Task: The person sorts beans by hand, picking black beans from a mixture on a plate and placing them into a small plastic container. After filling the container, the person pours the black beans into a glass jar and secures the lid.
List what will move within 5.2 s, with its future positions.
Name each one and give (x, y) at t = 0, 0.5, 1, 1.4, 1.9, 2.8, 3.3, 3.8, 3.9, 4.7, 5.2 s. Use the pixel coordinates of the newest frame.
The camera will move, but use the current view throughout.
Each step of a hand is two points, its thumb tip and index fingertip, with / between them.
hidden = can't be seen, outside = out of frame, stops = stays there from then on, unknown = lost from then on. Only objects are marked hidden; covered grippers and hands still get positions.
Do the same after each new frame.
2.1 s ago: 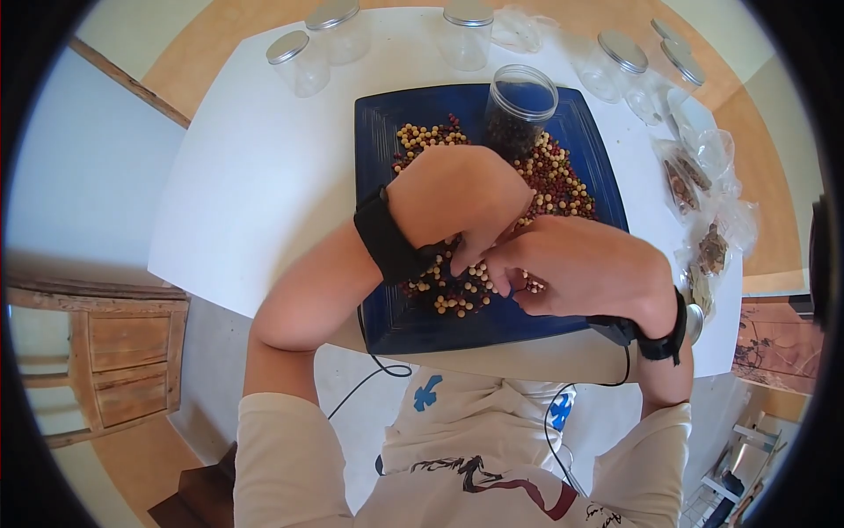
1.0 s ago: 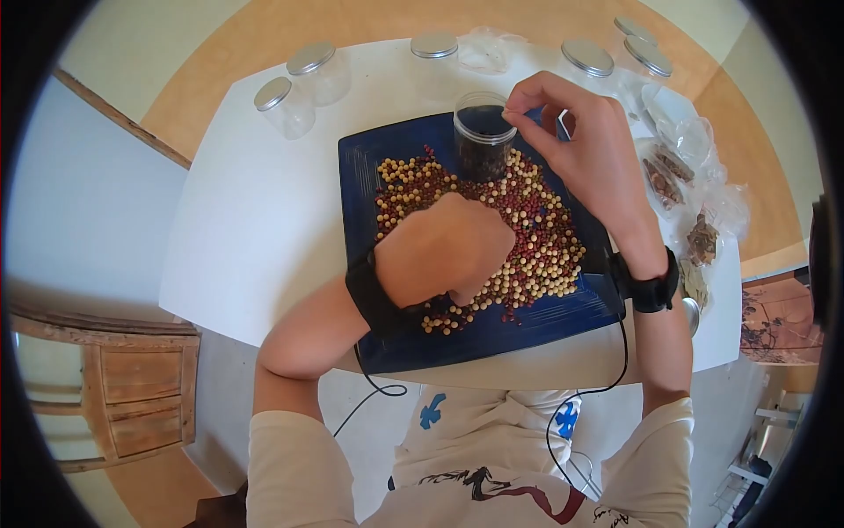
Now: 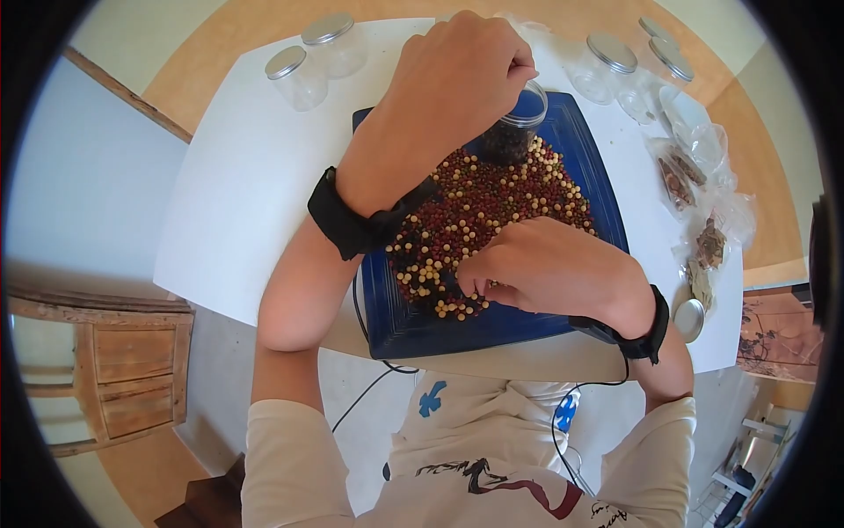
black bean: hidden hidden hidden hidden hidden (539, 87) (520, 136) hidden hidden hidden hidden
left hand: (524, 74)/(509, 65) (520, 116)/(503, 103) (436, 142)/(438, 129) (446, 206)/(459, 185) (450, 212)/(458, 194) (460, 240)/(471, 228) (435, 239)/(451, 224) (406, 245)/(425, 226) (411, 243)/(425, 226) (416, 234)/(436, 226) (431, 227)/(448, 218)
right hand: (495, 291)/(482, 289) (510, 257)/(503, 254) (558, 99)/(555, 85) (560, 143)/(550, 114) (553, 150)/(546, 139) (548, 93)/(553, 82) (534, 143)/(534, 131) (522, 233)/(529, 225) (525, 240)/(531, 232) (498, 258)/(493, 247) (475, 259)/(461, 247)

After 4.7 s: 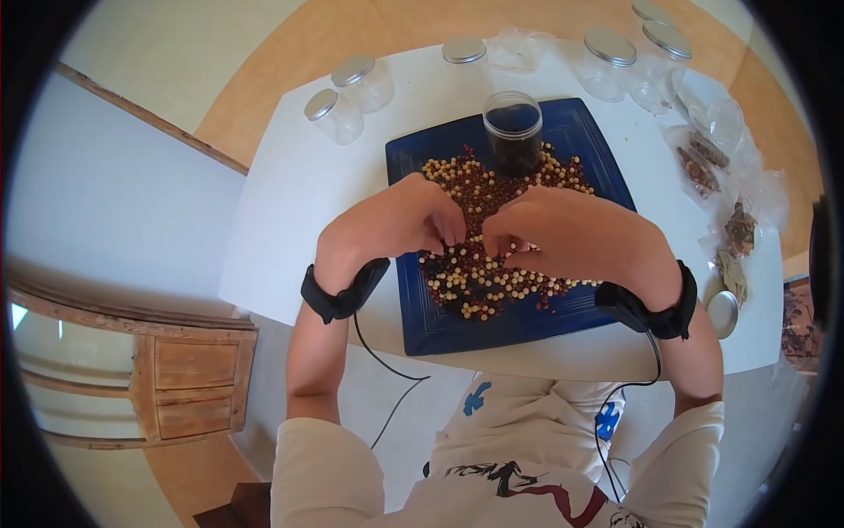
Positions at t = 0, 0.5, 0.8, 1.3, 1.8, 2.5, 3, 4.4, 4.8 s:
left hand: (439, 245)/(457, 237) (451, 238)/(465, 229) (439, 198)/(449, 188) (502, 98)/(505, 92) (506, 95)/(507, 94) (478, 135)/(482, 119) (459, 161)/(461, 143) (445, 238)/(460, 219) (442, 242)/(456, 222)
right hand: (507, 260)/(502, 251) (489, 263)/(476, 253) (472, 255)/(465, 251) (492, 238)/(484, 230) (551, 128)/(544, 113) (530, 112)/(523, 99) (473, 257)/(460, 248) (508, 242)/(502, 237) (526, 190)/(522, 180)

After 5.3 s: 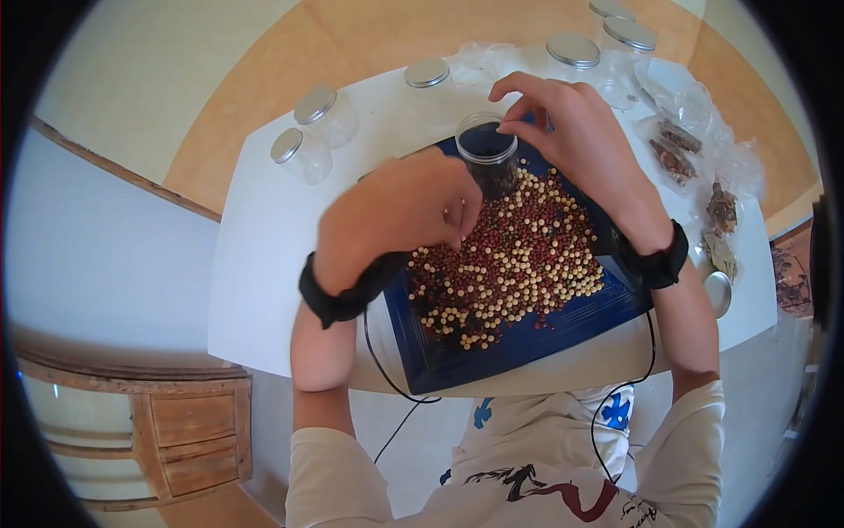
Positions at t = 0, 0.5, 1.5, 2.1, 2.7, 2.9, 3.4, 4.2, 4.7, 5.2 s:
black bean: hidden hidden hidden (471, 206) (485, 138) (485, 138) (479, 135) hidden hidden hidden
left hand: (446, 237)/(446, 229) (459, 125)/(460, 118) (468, 166)/(468, 155) (440, 282)/(452, 261) (439, 279)/(451, 264) (439, 276)/(452, 262) (434, 271)/(443, 259) (465, 147)/(457, 139) (479, 134)/(470, 125) (469, 135)/(460, 124)
right hand: (513, 128)/(507, 105) (511, 129)/(496, 102) (463, 302)/(446, 295) (491, 200)/(490, 188) (499, 139)/(498, 127) (498, 140)/(501, 127) (490, 147)/(490, 129) (457, 296)/(450, 293) (458, 298)/(448, 295) (459, 285)/(456, 282)

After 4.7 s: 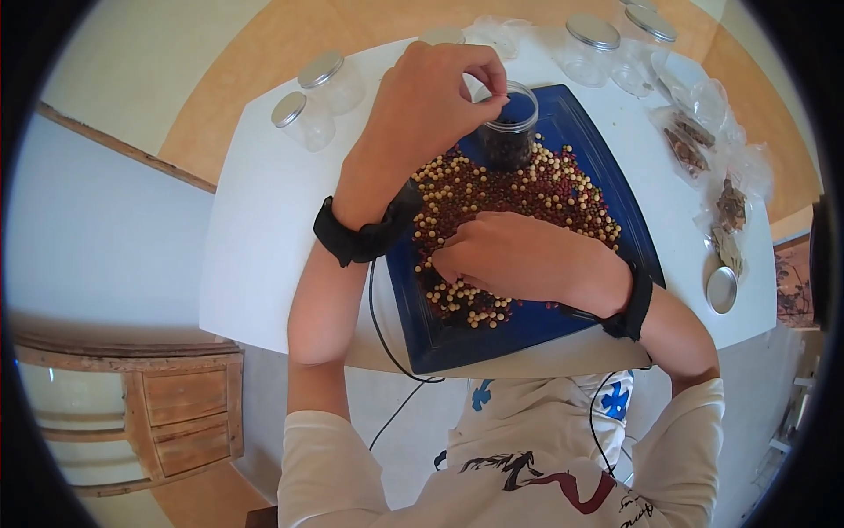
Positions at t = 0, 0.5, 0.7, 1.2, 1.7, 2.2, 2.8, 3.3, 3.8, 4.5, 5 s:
left hand: (500, 100)/(491, 91) (488, 101)/(480, 89) (472, 116)/(468, 102) (438, 236)/(450, 220) (434, 249)/(444, 233) (448, 246)/(456, 226) (460, 236)/(459, 221) (450, 228)/(450, 205) (486, 131)/(493, 113) (487, 99)/(489, 83) (474, 111)/(474, 92)
right hand: (468, 273)/(456, 269) (471, 258)/(468, 255) (511, 128)/(511, 124) (533, 102)/(529, 94) (511, 146)/(509, 132) (510, 171)/(508, 160) (497, 274)/(494, 272) (489, 279)/(482, 276) (485, 284)/(480, 280) (487, 268)/(487, 266) (532, 90)/(529, 83)

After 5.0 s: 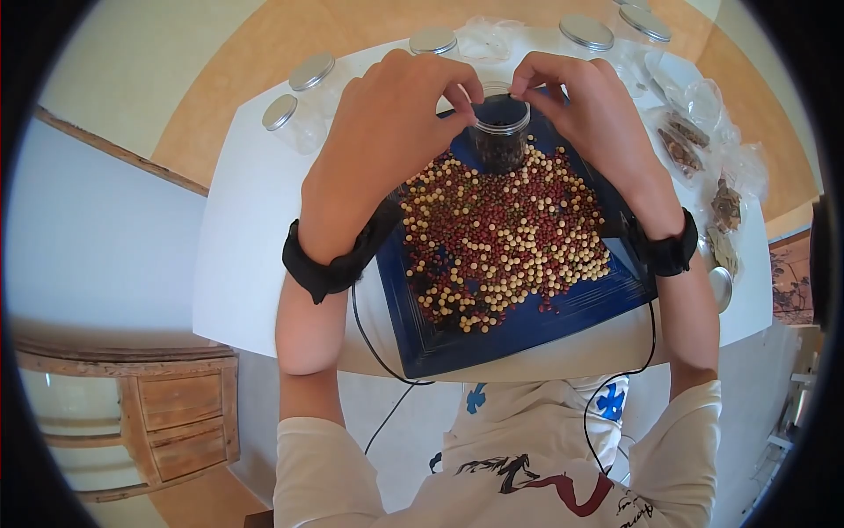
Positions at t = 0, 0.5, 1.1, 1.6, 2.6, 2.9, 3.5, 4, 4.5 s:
black bean: hidden hidden hidden (509, 122) (499, 134) (505, 148) (495, 181) hidden hidden
left hand: (465, 113)/(465, 94) (431, 232)/(444, 207) (442, 254)/(455, 230) (438, 266)/(453, 247) (426, 254)/(442, 238) (425, 264)/(436, 252) (431, 259)/(442, 245) (438, 258)/(443, 250) (450, 220)/(471, 210)
right hand: (524, 92)/(521, 84) (501, 237)/(491, 233) (484, 299)/(480, 299) (527, 131)/(523, 120) (520, 137)/(517, 121) (522, 146)/(518, 136) (513, 173)/(509, 165) (522, 230)/(519, 221) (533, 242)/(530, 238)

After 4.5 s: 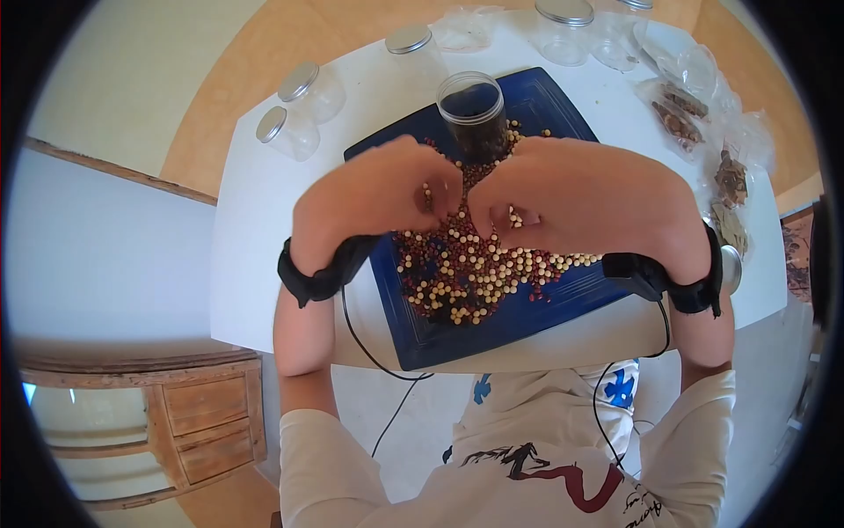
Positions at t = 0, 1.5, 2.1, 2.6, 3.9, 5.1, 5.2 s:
left hand: (432, 215)/(452, 204) (430, 94)/(416, 78) (436, 123)/(423, 109) (423, 153)/(413, 132) (404, 290)/(407, 257) (419, 276)/(427, 249) (425, 279)/(432, 253)
right hand: (507, 233)/(504, 228) (483, 102)/(478, 95) (476, 113)/(470, 103) (432, 283)/(425, 265) (487, 349)/(457, 331) (541, 287)/(523, 273) (526, 274)/(513, 259)

